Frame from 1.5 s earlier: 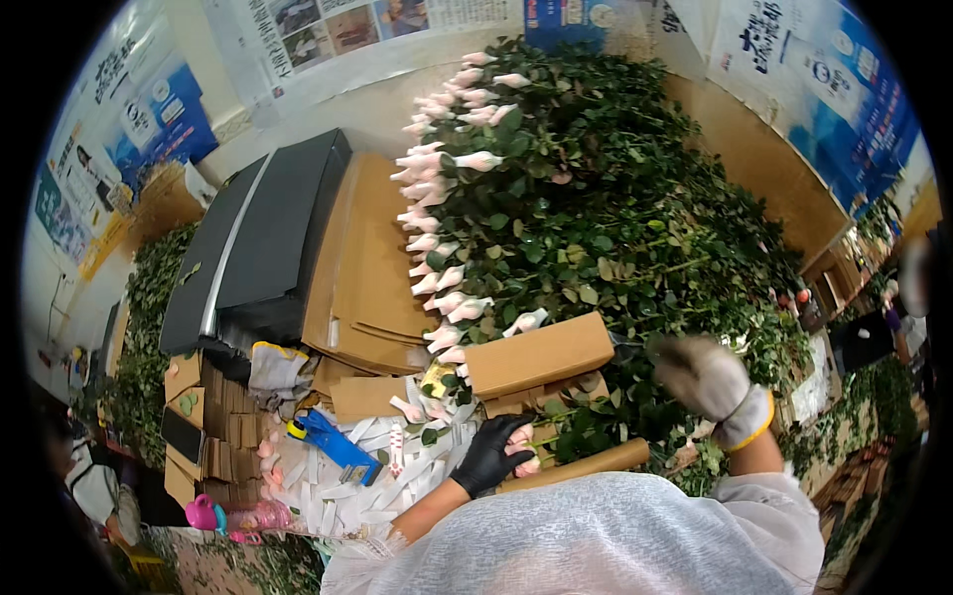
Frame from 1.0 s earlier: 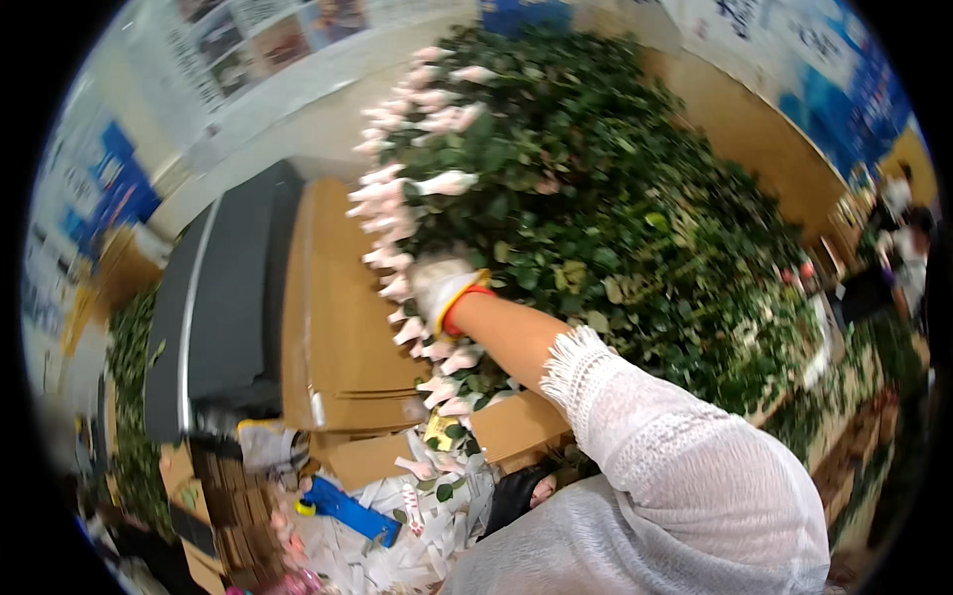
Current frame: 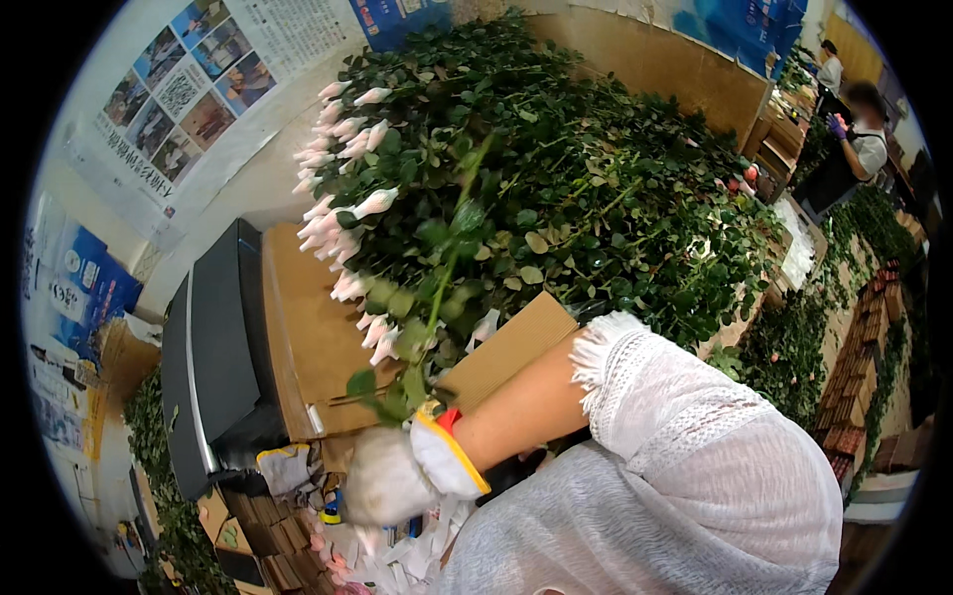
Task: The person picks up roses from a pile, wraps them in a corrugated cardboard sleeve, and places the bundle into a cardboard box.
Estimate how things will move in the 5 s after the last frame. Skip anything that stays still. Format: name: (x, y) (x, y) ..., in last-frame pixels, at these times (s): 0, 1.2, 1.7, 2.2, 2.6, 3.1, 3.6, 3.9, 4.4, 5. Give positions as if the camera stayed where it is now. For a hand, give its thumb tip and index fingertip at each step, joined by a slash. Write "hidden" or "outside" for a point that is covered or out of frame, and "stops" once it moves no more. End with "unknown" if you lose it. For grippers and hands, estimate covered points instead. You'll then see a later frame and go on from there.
pink rose: (368, 538) (348, 135) (322, 171) (405, 248) (362, 289) (431, 407) (424, 443) (423, 416) (470, 329) hidden
small pink rose: hidden hidden hidden (405, 313) (367, 314) (469, 393) (449, 444) (462, 403) (519, 319) hidden
left hand: (536, 447)/(522, 420) (547, 447)/(528, 415) (480, 447)/(472, 436) (411, 320)/(407, 307) (379, 320)/(363, 296) (399, 502)/(390, 491) (470, 511)/(441, 490) (466, 498)/(432, 478) (520, 469)/(511, 451) (415, 310)/(397, 289)
right hand: (382, 508)/(375, 497) (354, 177)/(330, 128) (334, 213)/(263, 178) (433, 245)/(389, 226) (386, 289)/(337, 267) (460, 407)/(428, 376) (458, 420)/(415, 419) (453, 404)/(415, 398) (501, 355)/(458, 324) (824, 58)/(810, 35)

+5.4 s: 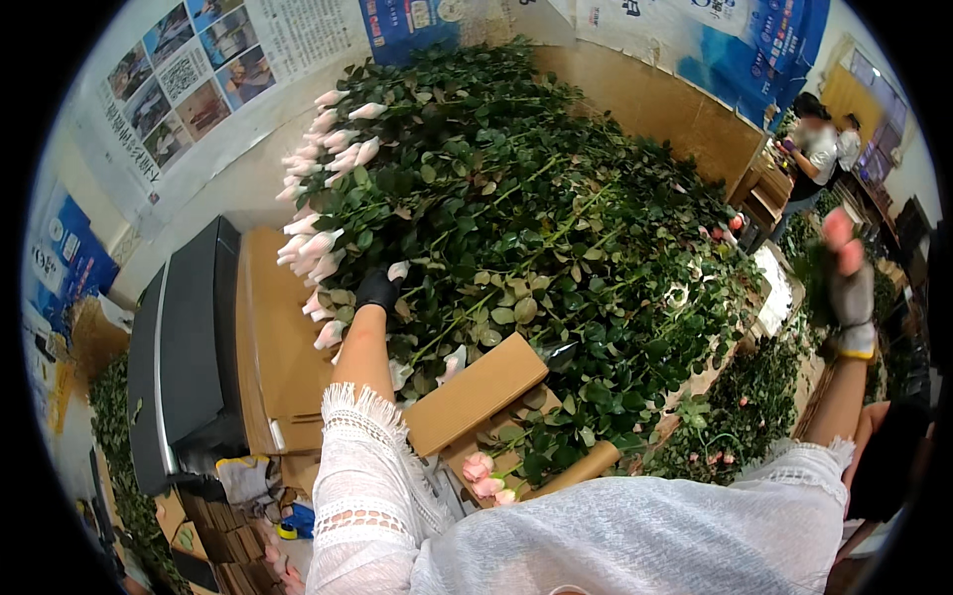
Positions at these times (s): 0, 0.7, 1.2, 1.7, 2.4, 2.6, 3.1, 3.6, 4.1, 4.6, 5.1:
pink rose: (838, 231) (478, 370) (489, 360) (655, 420) (502, 444) (506, 444) (494, 456) (504, 448) (511, 454) (496, 457) (494, 460)
pink rose: (398, 271) (437, 351) (538, 368) (708, 452) (473, 445) (476, 442) (522, 407) (470, 438) (480, 441) (475, 433) (468, 437)
left hand: (402, 278)/(390, 266) (443, 354)/(436, 311) (486, 495)/(480, 467) (517, 478)/(497, 441) (529, 474)/(504, 446) (521, 472)/(497, 447) (499, 459)/(488, 426) (514, 459)/(502, 432) (512, 463)/(499, 440) (512, 466)/(495, 434) (507, 466)/(493, 435)
right hand: (834, 248)/(833, 224) (486, 355)/(443, 292) (508, 375)/(466, 340) (607, 402)/(590, 383) (518, 441)/(498, 424) (525, 436)/(503, 418) (547, 401)/(562, 382) (510, 411)/(511, 405) (515, 420)/(515, 414) (520, 452)/(515, 439) (532, 474)/(535, 462)

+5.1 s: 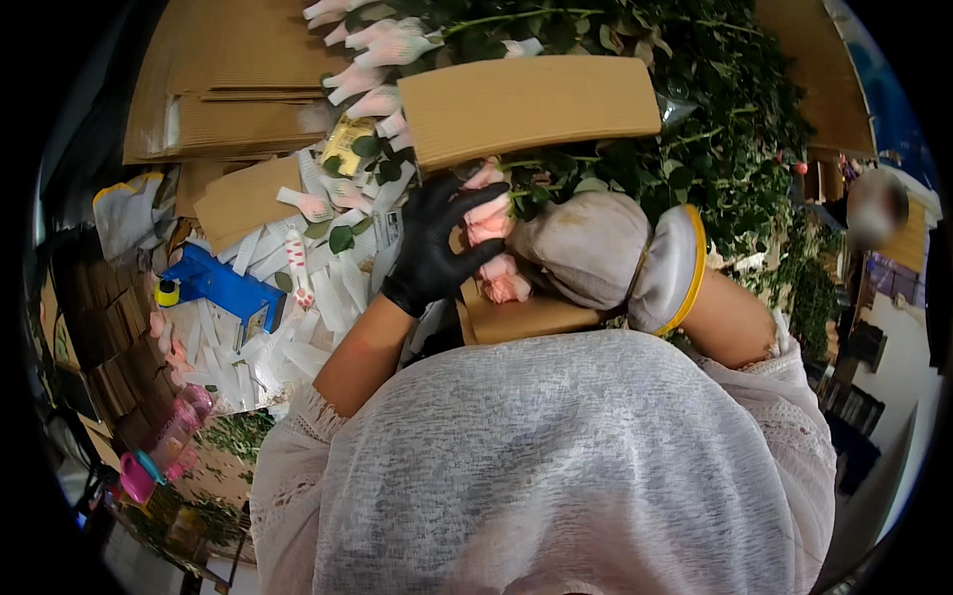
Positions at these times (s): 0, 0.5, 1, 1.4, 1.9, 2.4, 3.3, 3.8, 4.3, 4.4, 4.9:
pink rose: (490, 226) (490, 230) (491, 233) (493, 232) (496, 232) (492, 232) (493, 220) (460, 206) hidden hidden hidden
corrugated cardboard sleeve: (529, 167) (529, 167) (529, 167) (529, 167) (529, 167) (529, 167) (529, 167) (597, 292) (539, 183) stops
left hand: (497, 241)/(500, 188) (477, 237)/(479, 193) (469, 299)/(451, 240) (472, 298)/(444, 226) (504, 278)/(504, 224) (496, 268)/(496, 220) (498, 255)/(497, 204) (467, 241)/(466, 193) (466, 205)/(460, 172) (478, 215)/(465, 175) (445, 158)/(444, 148)
right hand: (543, 268)/(550, 252) (543, 268)/(548, 259) (540, 276)/(546, 265) (536, 277)/(538, 262) (554, 258)/(553, 251) (553, 279)/(565, 267) (518, 184)/(509, 170) (682, 337)/(668, 311) (533, 259)/(494, 217) (527, 250)/(488, 203) (525, 243)/(488, 187)

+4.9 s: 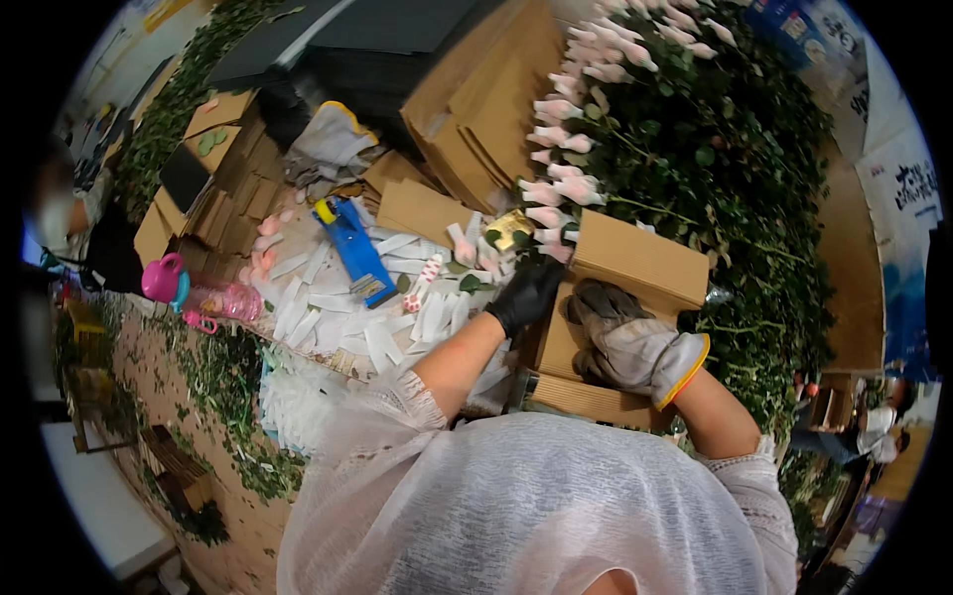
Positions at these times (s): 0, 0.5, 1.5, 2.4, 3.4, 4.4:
corrugated cardboard sleeve: (618, 315) (638, 296) (612, 319) (626, 305) stops
small cardboard piece: (424, 213) (405, 203) (623, 349) (593, 316) (604, 313) (604, 313)
left hand: (566, 273)/(565, 269) (591, 277)/(585, 267) (565, 274)/(556, 273) (559, 362)/(577, 350) (561, 371)/(578, 355) (547, 375)/(556, 364)
right hand: (592, 350)/(587, 302) (435, 225)/(435, 215) (634, 338)/(629, 326) (602, 370)/(611, 367) (691, 388)/(686, 379) (665, 290)/(658, 277)

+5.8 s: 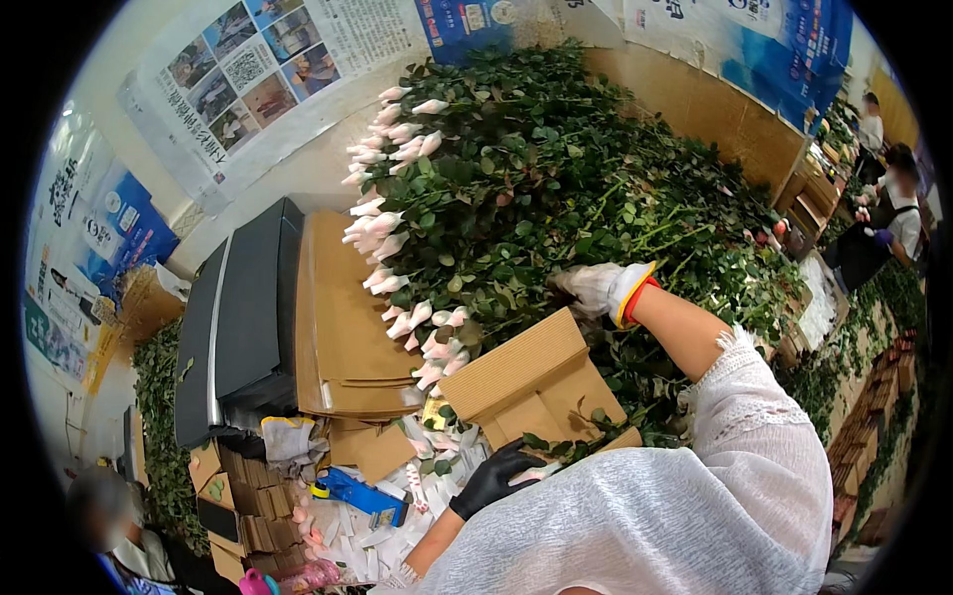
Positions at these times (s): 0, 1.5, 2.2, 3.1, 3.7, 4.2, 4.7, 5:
bunch of netted roses: (444, 318) hidden (443, 145) (441, 104) (425, 297) (435, 251) (608, 64) (546, 139)
right hand: (570, 301)/(557, 274) outside (555, 134)/(544, 123) (522, 127)/(523, 108) (491, 281)/(490, 277) (513, 240)/(508, 233) (632, 123)/(628, 118) (478, 151)/(452, 120)

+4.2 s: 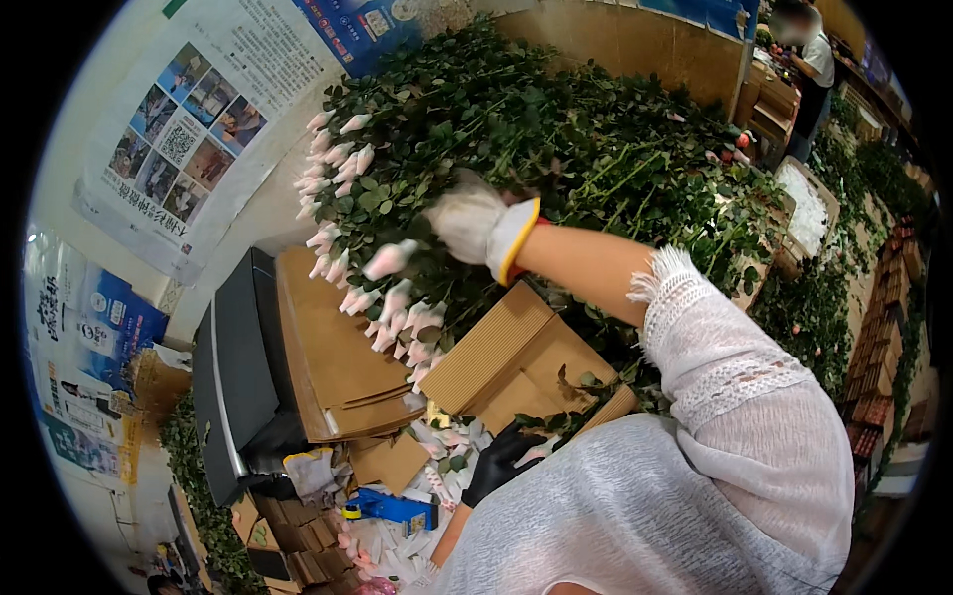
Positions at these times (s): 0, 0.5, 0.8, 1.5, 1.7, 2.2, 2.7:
bunch of netted roses: (390, 260) (492, 28) (459, 111) (410, 274) (399, 193) (401, 320) outside
left hand: (543, 456)/(542, 439) (551, 457)/(549, 436) (556, 450)/(556, 432) (561, 453)/(565, 438) (559, 450)/(563, 428) (413, 340)/(376, 319) (379, 328)/(368, 318)
right hand: (460, 228)/(455, 223) (535, 78)/(532, 75) (376, 162)/(347, 140) (453, 237)/(418, 224) (463, 189)/(427, 156) (453, 279)/(394, 271) outside

